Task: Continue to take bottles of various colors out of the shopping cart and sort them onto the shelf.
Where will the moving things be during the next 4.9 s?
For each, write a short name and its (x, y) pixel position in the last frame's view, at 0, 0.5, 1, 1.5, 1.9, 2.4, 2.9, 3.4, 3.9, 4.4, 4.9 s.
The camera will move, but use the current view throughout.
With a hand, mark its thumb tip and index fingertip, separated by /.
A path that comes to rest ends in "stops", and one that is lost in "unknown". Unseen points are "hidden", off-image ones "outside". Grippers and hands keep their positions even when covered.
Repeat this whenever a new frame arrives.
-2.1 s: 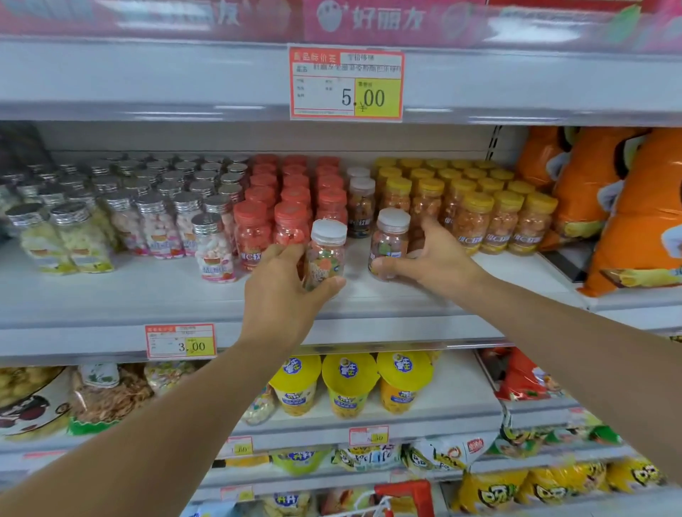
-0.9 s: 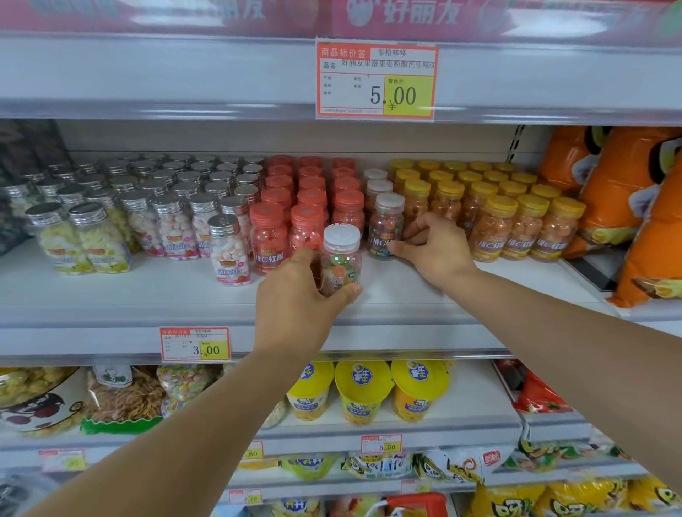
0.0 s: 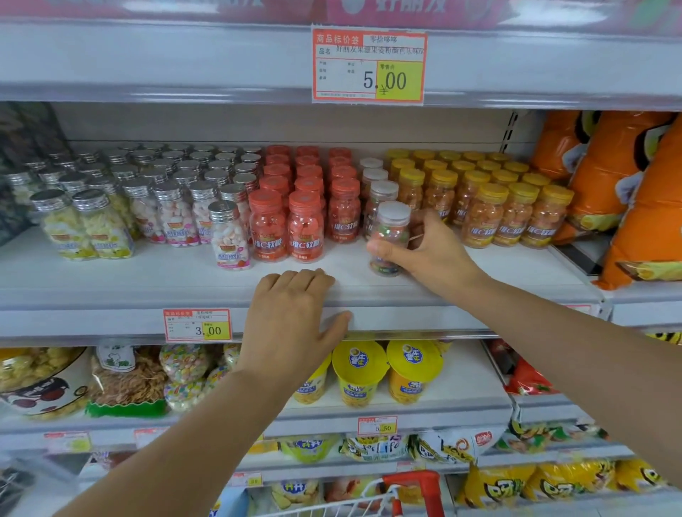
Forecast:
left hand: (345, 310)/(325, 292) (346, 311)/(326, 291) (353, 293)/(337, 291) (354, 296)/(337, 296) (340, 291)/(331, 278) outside outside outside outside outside outside
right hand: (368, 245)/(394, 220) (378, 261)/(396, 229) (379, 255)/(396, 231) (382, 258)/(393, 228) (386, 232)/(395, 216) (246, 511)/outside outside outside outside outside outside

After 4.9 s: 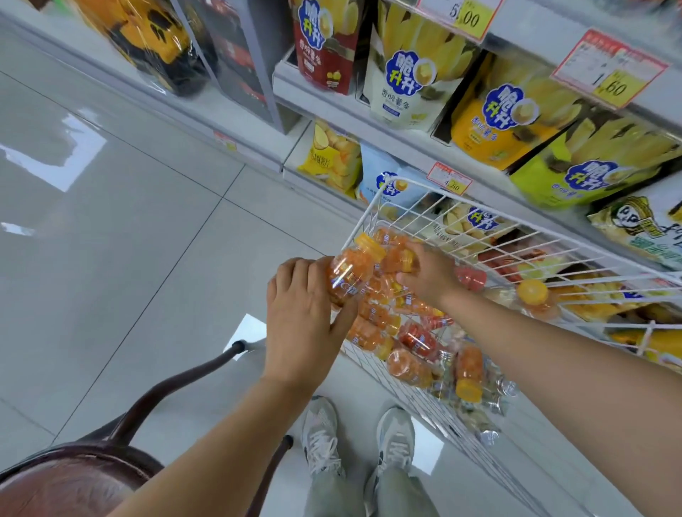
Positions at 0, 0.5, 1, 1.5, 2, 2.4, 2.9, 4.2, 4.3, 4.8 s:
yellow-capped orange candy bottle: (352, 269) (373, 243) hidden hidden hidden hidden hidden hidden hidden hidden
yellow-capped orange candy bottle: (392, 258) (414, 244) hidden hidden hidden hidden hidden hidden hidden hidden
left hand: (357, 289)/(331, 266) (387, 262)/(358, 238) unknown
right hand: (397, 273)/(406, 242) (423, 240)/(432, 219) unknown

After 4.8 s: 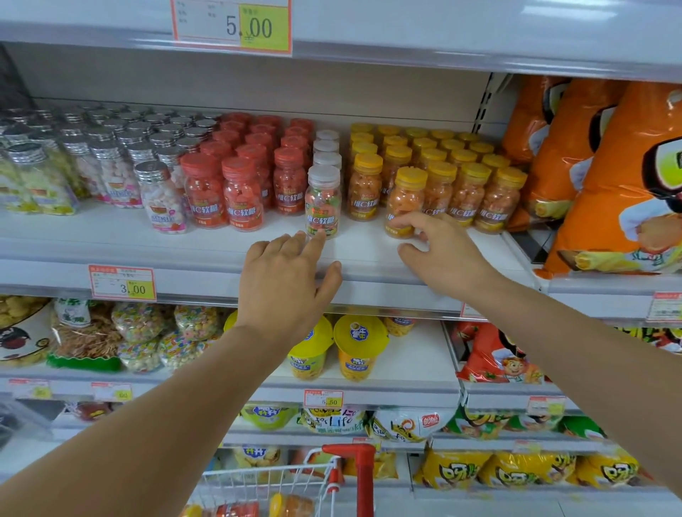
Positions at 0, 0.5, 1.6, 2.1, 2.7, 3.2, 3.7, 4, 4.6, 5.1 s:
yellow-capped orange candy bottle: (405, 201) (397, 189) hidden hidden hidden hidden hidden hidden (400, 178) (400, 178)
yellow-capped orange candy bottle: outside outside outside outside outside outside outside (57, 454) (285, 211) (307, 207)
yellow-capped orange candy bottle: outside outside outside outside outside outside outside (143, 422) (388, 209) (369, 211)
left hand: (333, 261)/(314, 241) (334, 260)/(316, 238) outside outside outside outside outside (103, 457)/(91, 471) (313, 227)/(279, 235) (325, 220)/(296, 229)
right hand: (399, 246)/(389, 220) (383, 243)/(381, 202) outside outside outside outside outside (144, 438)/(168, 397) (372, 221)/(400, 181) (370, 231)/(395, 210)

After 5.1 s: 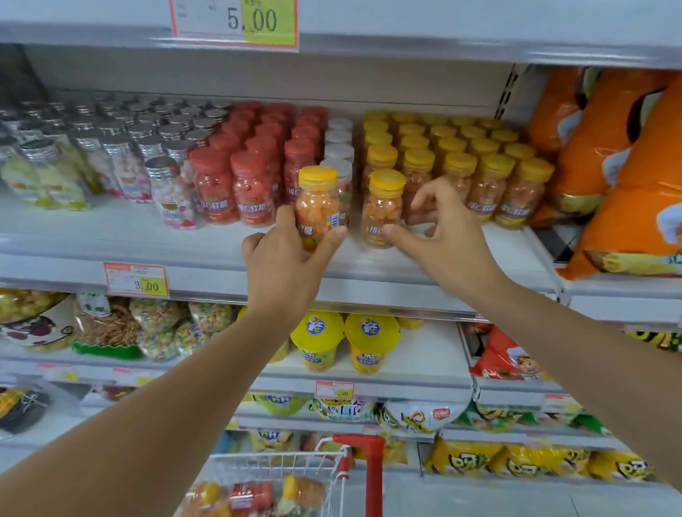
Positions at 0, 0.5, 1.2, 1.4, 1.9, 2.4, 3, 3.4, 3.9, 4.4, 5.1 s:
yellow-capped orange candy bottle: (318, 206) (328, 207) (415, 210) (411, 207) stops
yellow-capped orange candy bottle: (383, 208) (374, 198) stops
left hand: (336, 218)/(306, 227) (353, 223)/(322, 222) (393, 256)/(369, 232) (391, 261)/(367, 236) (390, 265)/(368, 245) (311, 315)/(309, 283) outside outside outside outside outside
right hand: (383, 229)/(409, 207) (387, 230)/(374, 222) (415, 215)/(420, 181) (408, 213)/(431, 185) (414, 223)/(428, 216) (356, 296)/(359, 291) outside outside/(207, 510) outside/(216, 504) outside outside

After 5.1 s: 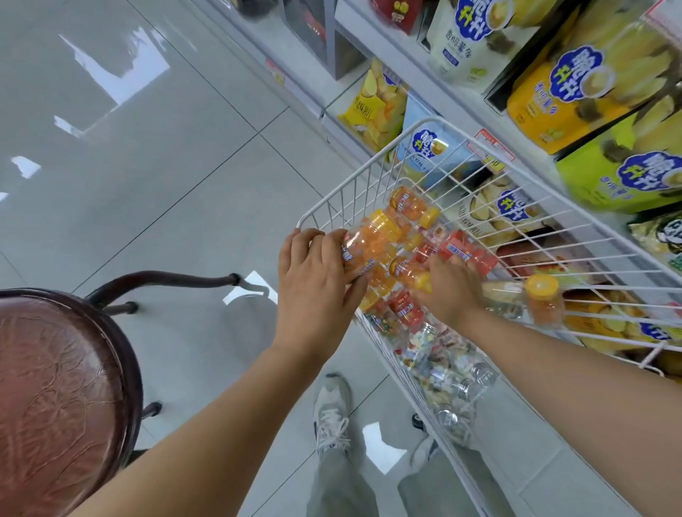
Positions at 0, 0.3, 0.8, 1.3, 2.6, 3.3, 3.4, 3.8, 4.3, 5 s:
yellow-capped orange candy bottle: (370, 239) (389, 218) hidden hidden hidden hidden hidden hidden hidden hidden
yellow-capped orange candy bottle: (411, 274) (425, 243) hidden hidden hidden hidden hidden hidden hidden hidden
left hand: (367, 270)/(342, 243) (390, 248)/(361, 219) unknown
right hand: (408, 282)/(428, 269) (430, 256)/(433, 231) unknown

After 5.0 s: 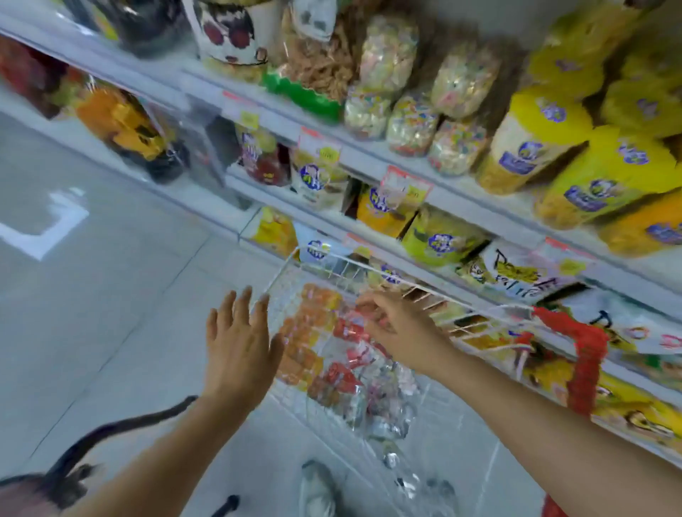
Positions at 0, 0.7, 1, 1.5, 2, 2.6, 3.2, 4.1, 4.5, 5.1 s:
yellow-capped orange candy bottle: (321, 297) (321, 297) (317, 297) (293, 312) (264, 317) (261, 322) (260, 324) outside hidden outside
yellow-capped orange candy bottle: (315, 317) (315, 317) (315, 317) (315, 317) (315, 317) (305, 327) (306, 324) outside hidden outside
left hand: (274, 345)/(259, 308) (265, 353)/(247, 324) (265, 352)/(246, 324) (294, 336)/(268, 303) (266, 333)/(243, 320) (266, 337)/(242, 325) (265, 340)/(242, 327) outside unknown
right hand: (364, 317)/(355, 299) (326, 309)/(331, 292) (328, 308)/(333, 293) (301, 303)/(291, 292) (310, 329)/(312, 322) (307, 337)/(318, 325) (310, 323)/(314, 314) outside unknown

